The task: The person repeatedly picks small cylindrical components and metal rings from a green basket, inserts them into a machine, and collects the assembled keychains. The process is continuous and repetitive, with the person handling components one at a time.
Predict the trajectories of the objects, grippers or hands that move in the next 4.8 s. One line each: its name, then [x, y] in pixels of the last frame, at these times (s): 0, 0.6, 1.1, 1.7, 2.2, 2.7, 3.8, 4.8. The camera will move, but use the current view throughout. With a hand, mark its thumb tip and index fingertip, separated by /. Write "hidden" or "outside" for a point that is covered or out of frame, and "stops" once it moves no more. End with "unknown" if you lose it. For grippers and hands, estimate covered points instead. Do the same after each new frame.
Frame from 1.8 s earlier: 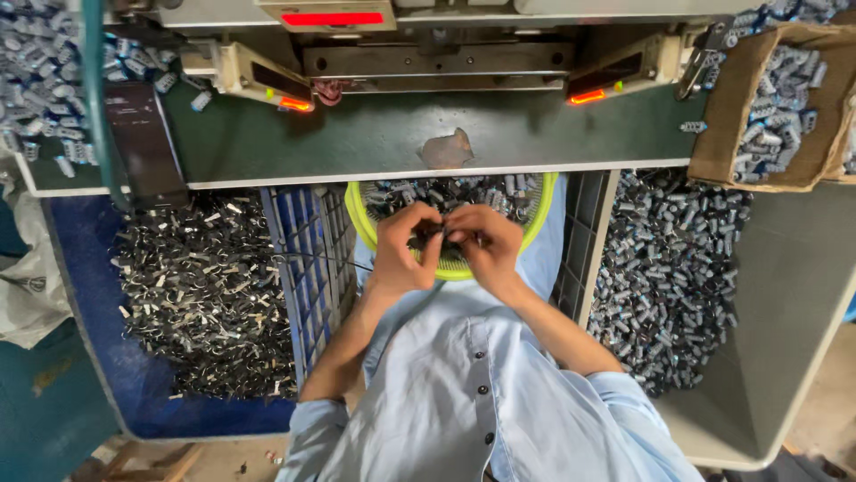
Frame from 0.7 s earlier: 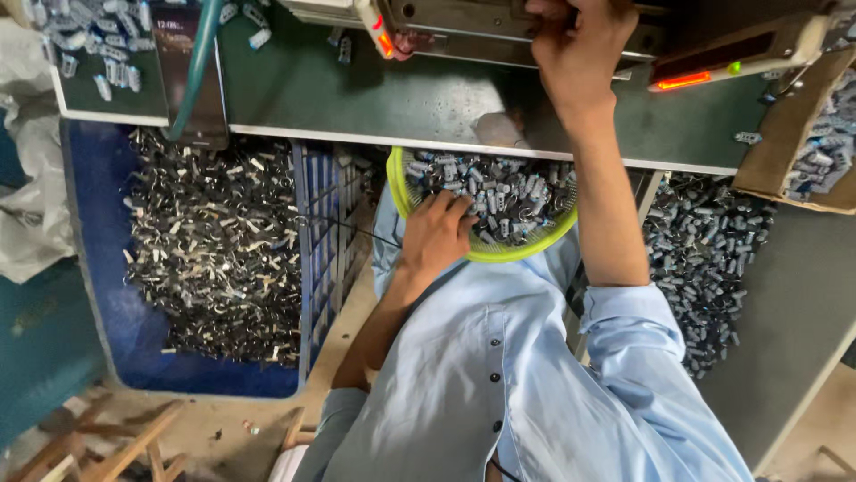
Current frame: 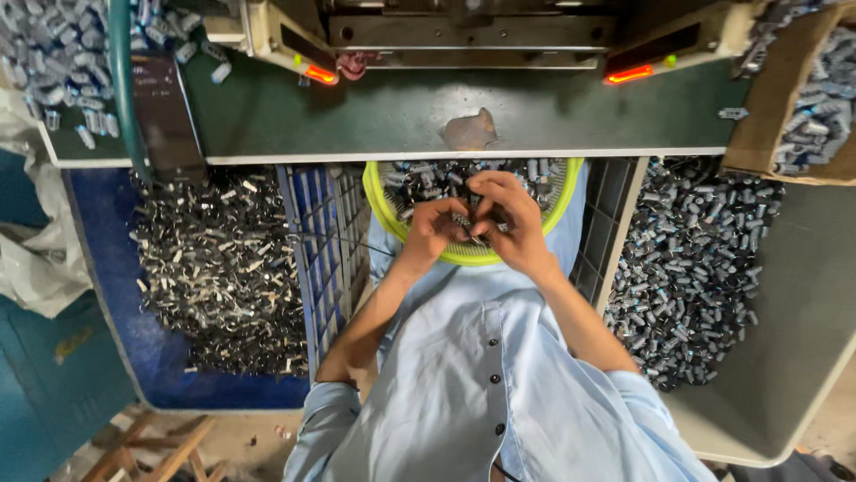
small blue-grey cylindrical component: hidden [468, 204] [517, 84] hidden hidden hidden hidden hidden
left hand: [469, 231]/[472, 216] [446, 216]/[453, 207] [392, 250]/[410, 258] [486, 179]/[484, 169] [458, 212]/[485, 178] [477, 190]/[477, 184] [456, 216]/[451, 203] [448, 194]/[441, 184]
right hand: [473, 223]/[474, 196] [468, 205]/[487, 190] [516, 87]/[540, 74] [485, 32]/[476, 21] outside/[500, 0] [514, 35]/[498, 22] [475, 207]/[473, 195] unknown

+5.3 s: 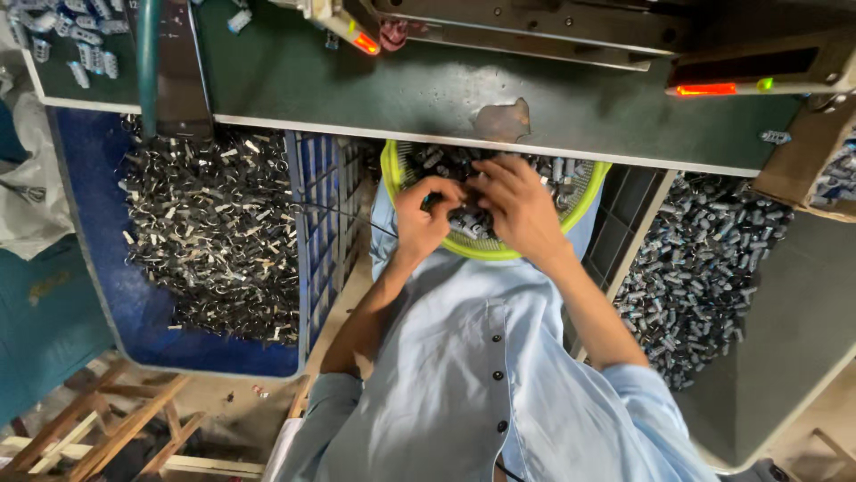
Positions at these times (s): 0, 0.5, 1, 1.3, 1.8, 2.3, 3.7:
left hand: [449, 199]/[454, 195] [472, 197]/[470, 185] [461, 193]/[473, 177] [472, 220]/[497, 198] [471, 199]/[484, 191] [458, 221]/[467, 199] [473, 210]/[473, 208]
right hand: [483, 202]/[474, 180] [491, 195]/[489, 182] [560, 123]/[585, 119] outside [493, 201]/[495, 196] [493, 206]/[504, 188] [485, 195]/[505, 187]

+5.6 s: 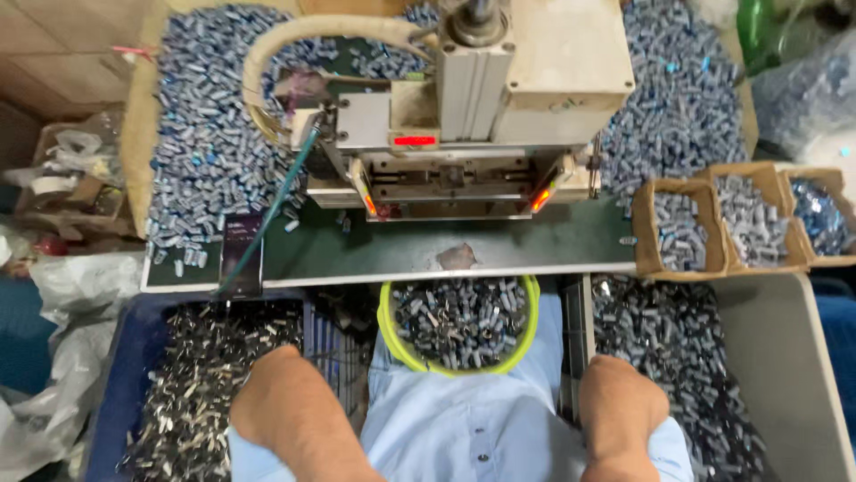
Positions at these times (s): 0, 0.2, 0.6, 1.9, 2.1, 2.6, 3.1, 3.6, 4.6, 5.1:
small blue-grey cylindrical component: hidden hidden hidden [456, 333] [478, 273] [486, 222] hidden hidden hidden hidden
left hand: outside outside/[396, 473] [416, 334]/[415, 327] [445, 341]/[445, 332] [438, 327]/[441, 321] [420, 324]/[419, 320] [414, 304]/[418, 308] [419, 307]/[421, 307] [442, 361]/[439, 337] [431, 345]/[434, 330]
right hand: [608, 385]/[604, 389] [601, 393]/[599, 393] [483, 331]/[486, 321] [456, 332]/[457, 321] [485, 265]/[486, 276] [489, 221]/[498, 206] [476, 190]/[470, 187] [490, 195]/[503, 184] unknown

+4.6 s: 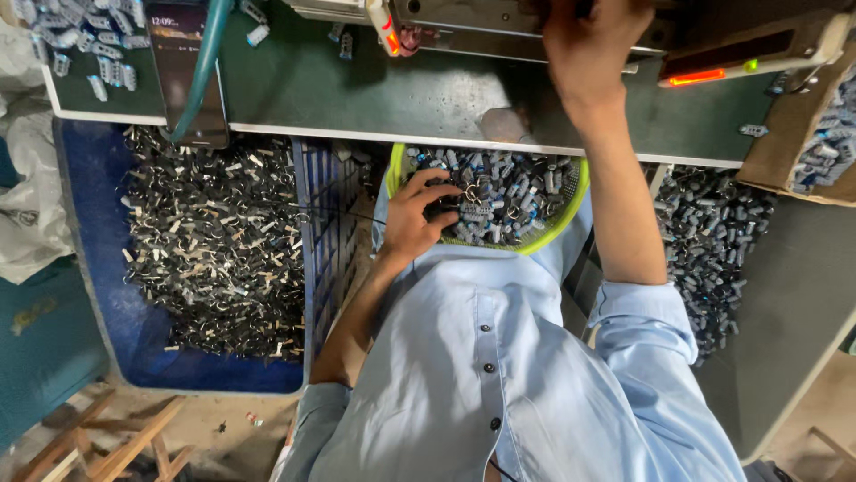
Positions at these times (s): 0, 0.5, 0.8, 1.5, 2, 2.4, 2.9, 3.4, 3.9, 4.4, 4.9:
small blue-grey cylindrical component: hidden hidden hidden [484, 193] [516, 178] hidden hidden hidden hidden hidden hidden
small blue-grey cylindrical component: hidden hidden hidden hidden hidden hidden hidden [472, 183] [536, 175] [556, 54] hidden
left hand: [457, 219]/[458, 192] [448, 202]/[454, 185] [443, 221]/[464, 205] [472, 196]/[473, 183] [440, 216]/[455, 194] [459, 194]/[461, 185] [450, 187]/[449, 179] [457, 191]/[456, 178] [433, 202]/[448, 168] [466, 208]/[472, 192] [471, 202]/[470, 183]

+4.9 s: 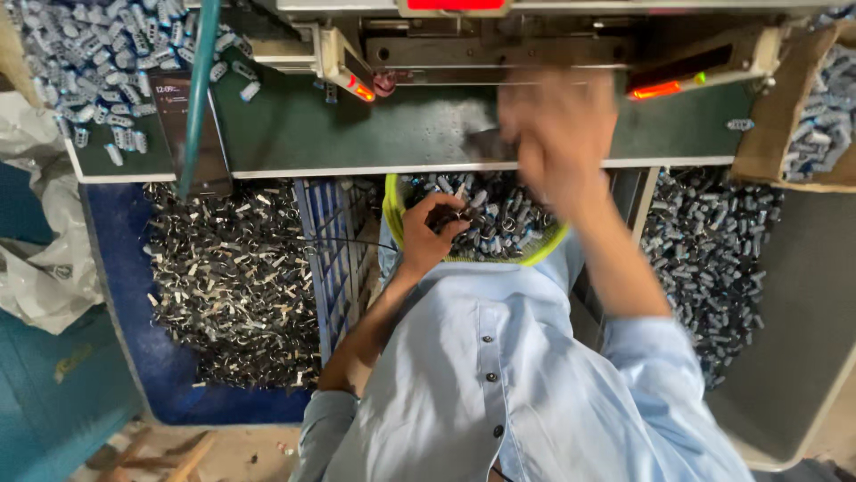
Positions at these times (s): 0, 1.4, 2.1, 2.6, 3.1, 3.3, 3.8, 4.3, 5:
small blue-grey cylindrical component: hidden hidden hidden [477, 210] [533, 190] [510, 205] [509, 26] hidden hidden
left hand: [469, 219]/[465, 201] [445, 230]/[446, 203] [445, 194]/[435, 190] [466, 219]/[463, 206] [442, 226]/[443, 202] [442, 251]/[449, 216] [444, 211]/[445, 207] [449, 193]/[449, 194] [435, 230]/[444, 190]
right hand: [518, 127]/[507, 123] [519, 169]/[546, 161] [530, 79]/[513, 64] [480, 214]/[481, 203] [524, 188]/[546, 185] [510, 199]/[530, 194] [539, 40]/[546, 42] [514, 146]/[506, 149] [454, 259]/[454, 238]

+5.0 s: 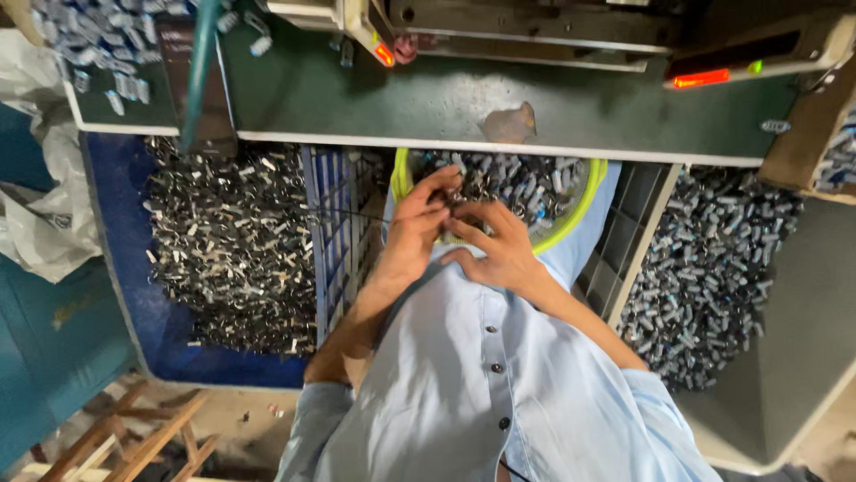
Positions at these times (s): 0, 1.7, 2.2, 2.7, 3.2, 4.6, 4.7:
small blue-grey cylindrical component: hidden hidden hidden hidden [487, 192] outside outside
left hand: [443, 210]/[455, 170] [429, 223]/[446, 186] [482, 219]/[494, 206] [482, 210]/[490, 210] [485, 203]/[488, 189] [454, 202]/[469, 189] [453, 207]/[468, 193]
right hand: [460, 242]/[462, 220] [580, 33]/[571, 19] [510, 234]/[526, 214] [509, 217]/[515, 175] [506, 198]/[502, 186] [547, 139]/[529, 127] [513, 188]/[502, 166]

